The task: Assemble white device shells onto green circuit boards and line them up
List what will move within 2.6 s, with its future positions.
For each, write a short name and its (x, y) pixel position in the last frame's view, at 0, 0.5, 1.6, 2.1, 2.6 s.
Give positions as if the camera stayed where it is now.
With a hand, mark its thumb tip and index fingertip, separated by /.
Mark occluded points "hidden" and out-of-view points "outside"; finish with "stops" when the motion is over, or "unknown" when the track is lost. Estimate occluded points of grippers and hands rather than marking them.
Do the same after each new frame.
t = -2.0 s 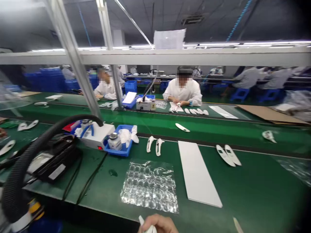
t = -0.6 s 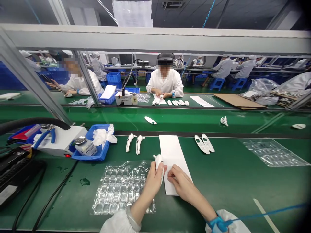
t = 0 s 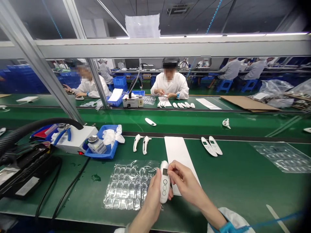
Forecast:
assembled white thermometer: (165, 182) (161, 183) (153, 167) (181, 104) (181, 104)
white front shell with buttons: (151, 122) (151, 122) (151, 122) (136, 119) (149, 115)
left hand: (157, 167)/(169, 180) (156, 168)/(167, 180) (156, 158)/(161, 170) (135, 124)/(136, 120) (147, 127)/(145, 124)
right hand: (169, 170)/(170, 176) (165, 168)/(166, 174) (161, 158)/(156, 159) (171, 132)/(168, 131) (175, 142)/(173, 142)

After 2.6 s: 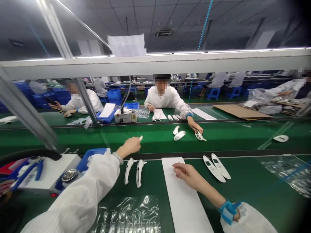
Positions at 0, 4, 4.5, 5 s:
white front shell with buttons: (140, 138) outside hidden hidden
white thermometer body with green circuit board: (139, 173) hidden hidden outside
right hand: (174, 168)/(171, 167) (132, 209)/(134, 213) (126, 211)/(127, 219) (125, 216)/(126, 222)

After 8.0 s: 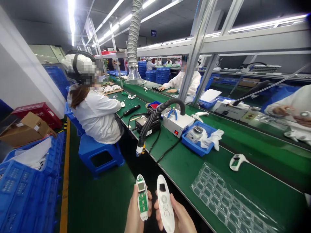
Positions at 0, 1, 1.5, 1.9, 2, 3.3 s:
white front shell with buttons: (165, 203) (182, 196) hidden hidden hidden outside
white thermometer body with green circuit board: (142, 197) (172, 192) (217, 232) outside outside (262, 232)
left hand: (139, 184)/(150, 191) (187, 198)/(182, 188) unknown

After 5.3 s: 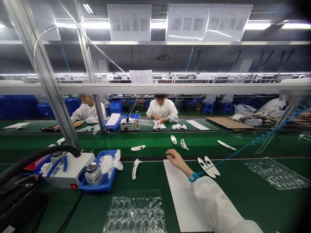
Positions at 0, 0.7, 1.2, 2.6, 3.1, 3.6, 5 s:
white front shell with buttons: (138, 148) (134, 145) (132, 144) outside hidden hidden outside
white thermometer body with green circuit board: (184, 144) (177, 143) (174, 142) outside hidden hidden outside
right hand: (166, 155)/(166, 154) (180, 146)/(181, 147) (174, 145)/(175, 145) outside outside (163, 226)/outside (127, 201)/(128, 206)

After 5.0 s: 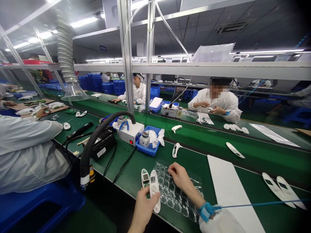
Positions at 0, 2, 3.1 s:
white front shell with buttons: (155, 190) (104, 208) (102, 208)
white thermometer body with green circuit board: (145, 181) outside (83, 226)
left hand: (160, 191)/(160, 188) outside/(65, 225) (75, 217)/(91, 214)
right hand: (170, 168)/(170, 172) (103, 194)/(102, 207) (103, 200)/(104, 212)

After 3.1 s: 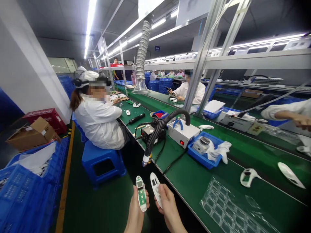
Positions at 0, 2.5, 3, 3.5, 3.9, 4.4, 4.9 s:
white front shell with buttons: (156, 189) (204, 225) hidden hidden hidden hidden outside
white thermometer body with green circuit board: (141, 193) (199, 222) outside outside outside outside outside
left hand: (137, 183)/(146, 188) (210, 231)/(202, 220) unknown

